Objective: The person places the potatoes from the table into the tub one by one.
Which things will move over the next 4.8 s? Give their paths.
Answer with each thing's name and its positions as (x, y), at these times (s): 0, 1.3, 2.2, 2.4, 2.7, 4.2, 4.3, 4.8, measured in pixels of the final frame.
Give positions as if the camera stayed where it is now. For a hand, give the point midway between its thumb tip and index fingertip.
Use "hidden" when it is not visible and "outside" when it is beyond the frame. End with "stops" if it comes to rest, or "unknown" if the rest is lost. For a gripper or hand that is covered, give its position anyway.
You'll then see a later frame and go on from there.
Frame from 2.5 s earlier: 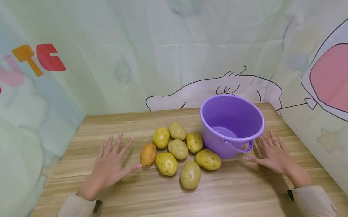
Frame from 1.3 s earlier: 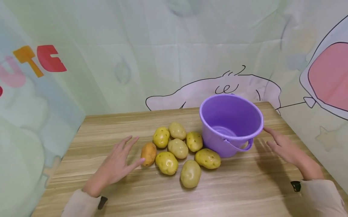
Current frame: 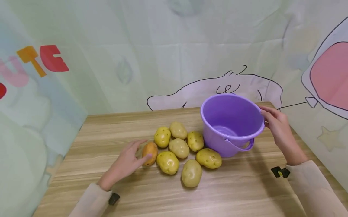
orange-brown potato: (150, 154) (149, 153) (147, 147) (149, 144) (151, 140) (175, 120) (180, 119) (195, 111)
left hand: (144, 146) (147, 145) (145, 139) (146, 137) (149, 134) (172, 113) (176, 112) (191, 104)

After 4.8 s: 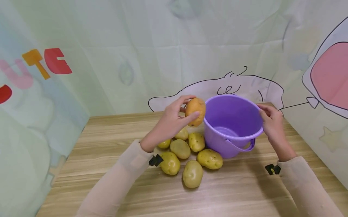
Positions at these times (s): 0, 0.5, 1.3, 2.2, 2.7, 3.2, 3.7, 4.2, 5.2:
orange-brown potato: (195, 112) (202, 109) (211, 107) (220, 110) (221, 131) stops
left hand: (191, 105) (198, 102) (207, 101) (215, 104) (216, 106) (209, 105) (199, 105) (190, 106) (173, 115)

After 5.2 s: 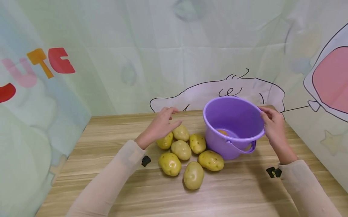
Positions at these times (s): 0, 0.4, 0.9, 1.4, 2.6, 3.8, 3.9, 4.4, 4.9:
left hand: (175, 116) (171, 119) (167, 124) (166, 128) stops

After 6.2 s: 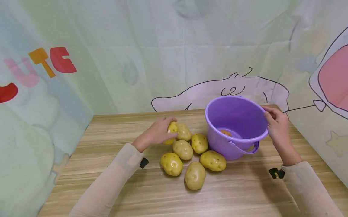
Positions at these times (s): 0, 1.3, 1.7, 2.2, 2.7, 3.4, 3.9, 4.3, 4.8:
yellow speckled potato: (170, 133) (185, 124) (188, 121) (194, 117) (203, 112) (214, 110) (221, 110) (224, 111) (226, 114)
left hand: (171, 126) (185, 119) (189, 116) (195, 111) (203, 106) (214, 104) (220, 105) (224, 106) (226, 109)

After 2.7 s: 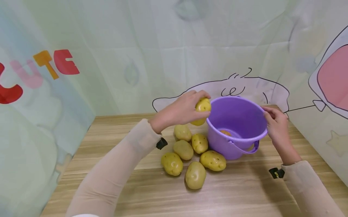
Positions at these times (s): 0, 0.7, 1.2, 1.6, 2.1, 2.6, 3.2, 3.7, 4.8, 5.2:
yellow speckled potato: (201, 112) (212, 110) (219, 110) (222, 111) (224, 114) (226, 116) (226, 117) (225, 130) stops
left hand: (202, 106) (213, 104) (219, 105) (223, 106) (225, 109) (227, 112) (227, 112) (225, 111) (210, 109) (202, 114)

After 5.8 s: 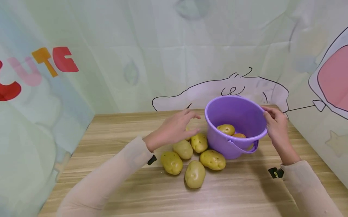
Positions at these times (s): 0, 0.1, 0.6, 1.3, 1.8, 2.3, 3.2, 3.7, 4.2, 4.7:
left hand: (193, 124) (191, 125) (181, 135) (172, 146) (169, 154) (170, 157) (172, 159) (171, 159) stops

